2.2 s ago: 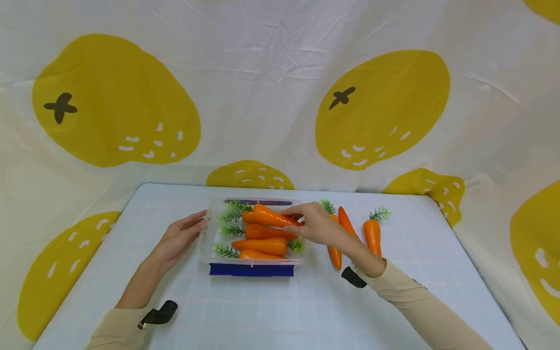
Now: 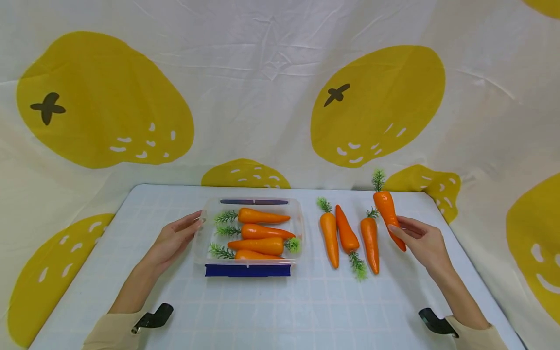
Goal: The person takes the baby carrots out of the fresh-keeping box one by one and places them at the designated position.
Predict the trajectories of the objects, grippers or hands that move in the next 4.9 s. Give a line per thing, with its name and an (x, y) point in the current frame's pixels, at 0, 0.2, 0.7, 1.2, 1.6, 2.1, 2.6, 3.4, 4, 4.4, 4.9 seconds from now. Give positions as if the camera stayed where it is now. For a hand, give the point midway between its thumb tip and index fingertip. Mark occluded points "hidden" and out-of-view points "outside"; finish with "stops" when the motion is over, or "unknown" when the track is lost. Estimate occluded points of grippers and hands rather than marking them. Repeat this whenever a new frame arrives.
orange toy carrot with green leaves: (388, 217) (396, 224) (399, 237) (392, 240) (386, 241) (392, 242) stops
right hand: (396, 223) (402, 229) (405, 243) (397, 247) (391, 249) (396, 250) (404, 248) (374, 219) (335, 207) (307, 209) (278, 222)

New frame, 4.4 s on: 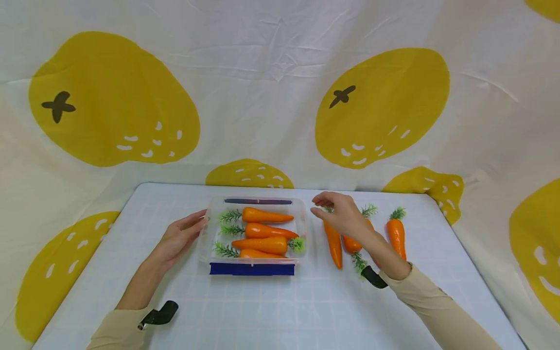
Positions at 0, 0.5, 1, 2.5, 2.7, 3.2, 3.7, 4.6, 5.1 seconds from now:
orange toy carrot with green leaves: (265, 245) (265, 245) (265, 245) (265, 235) (267, 227) (285, 211) (313, 206) (358, 214) (388, 217)
right hand: (311, 209) (283, 221) (266, 238) (272, 240) (274, 234) (291, 220) (316, 214) (365, 222) (396, 225)

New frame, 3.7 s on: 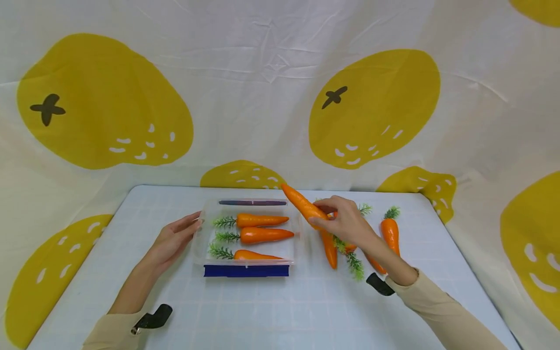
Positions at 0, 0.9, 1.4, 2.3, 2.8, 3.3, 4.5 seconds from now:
orange toy carrot with green leaves: (307, 207) (352, 214) (383, 217) (412, 233) (405, 237) (401, 240) (407, 246)
right hand: (310, 215) (359, 222) (390, 225) (422, 242) (415, 245) (412, 245) (407, 231)

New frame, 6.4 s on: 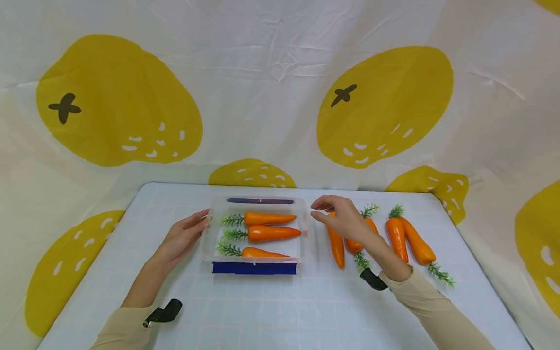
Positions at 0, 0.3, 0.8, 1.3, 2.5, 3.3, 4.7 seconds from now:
orange toy carrot with green leaves: (262, 254) (262, 254) (262, 254) (259, 253) (270, 240) (302, 223) (348, 291)
right hand: (311, 213) (293, 221) (267, 240) (261, 253) (263, 241) (298, 221) (346, 283)

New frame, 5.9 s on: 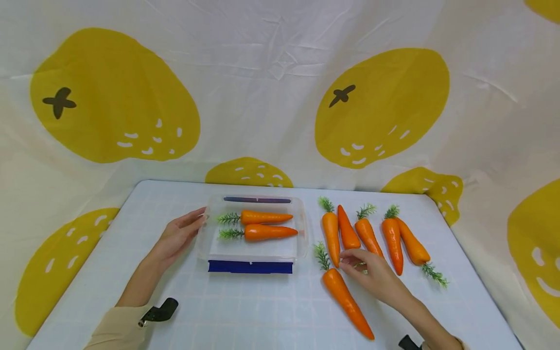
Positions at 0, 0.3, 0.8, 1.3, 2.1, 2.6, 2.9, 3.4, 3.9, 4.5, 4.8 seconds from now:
orange toy carrot with green leaves: (267, 232) (267, 232) (267, 232) (267, 232) (266, 232) (265, 234) (264, 227) (271, 219) (285, 208) (316, 213) (331, 225)
right hand: (339, 266) (330, 250) (306, 232) (279, 227) (265, 234) (264, 236) (265, 233) (270, 226) (283, 215) (314, 218) (330, 227)

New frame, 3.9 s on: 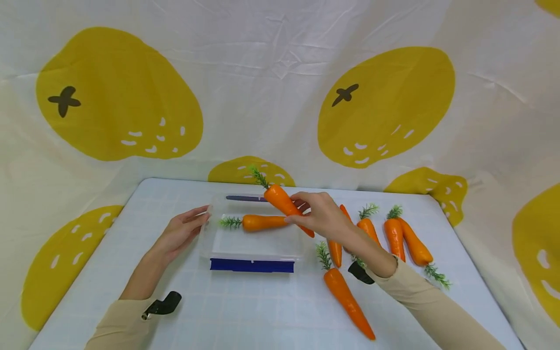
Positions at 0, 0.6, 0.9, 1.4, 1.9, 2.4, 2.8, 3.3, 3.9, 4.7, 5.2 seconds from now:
orange toy carrot with green leaves: (287, 207) (318, 213) (333, 225) (351, 249) (365, 281) (369, 296) stops
right hand: (284, 214) (316, 218) (331, 227) (353, 251) (366, 286) (368, 300) (367, 290) (356, 262) (333, 235) (285, 221) (271, 223)

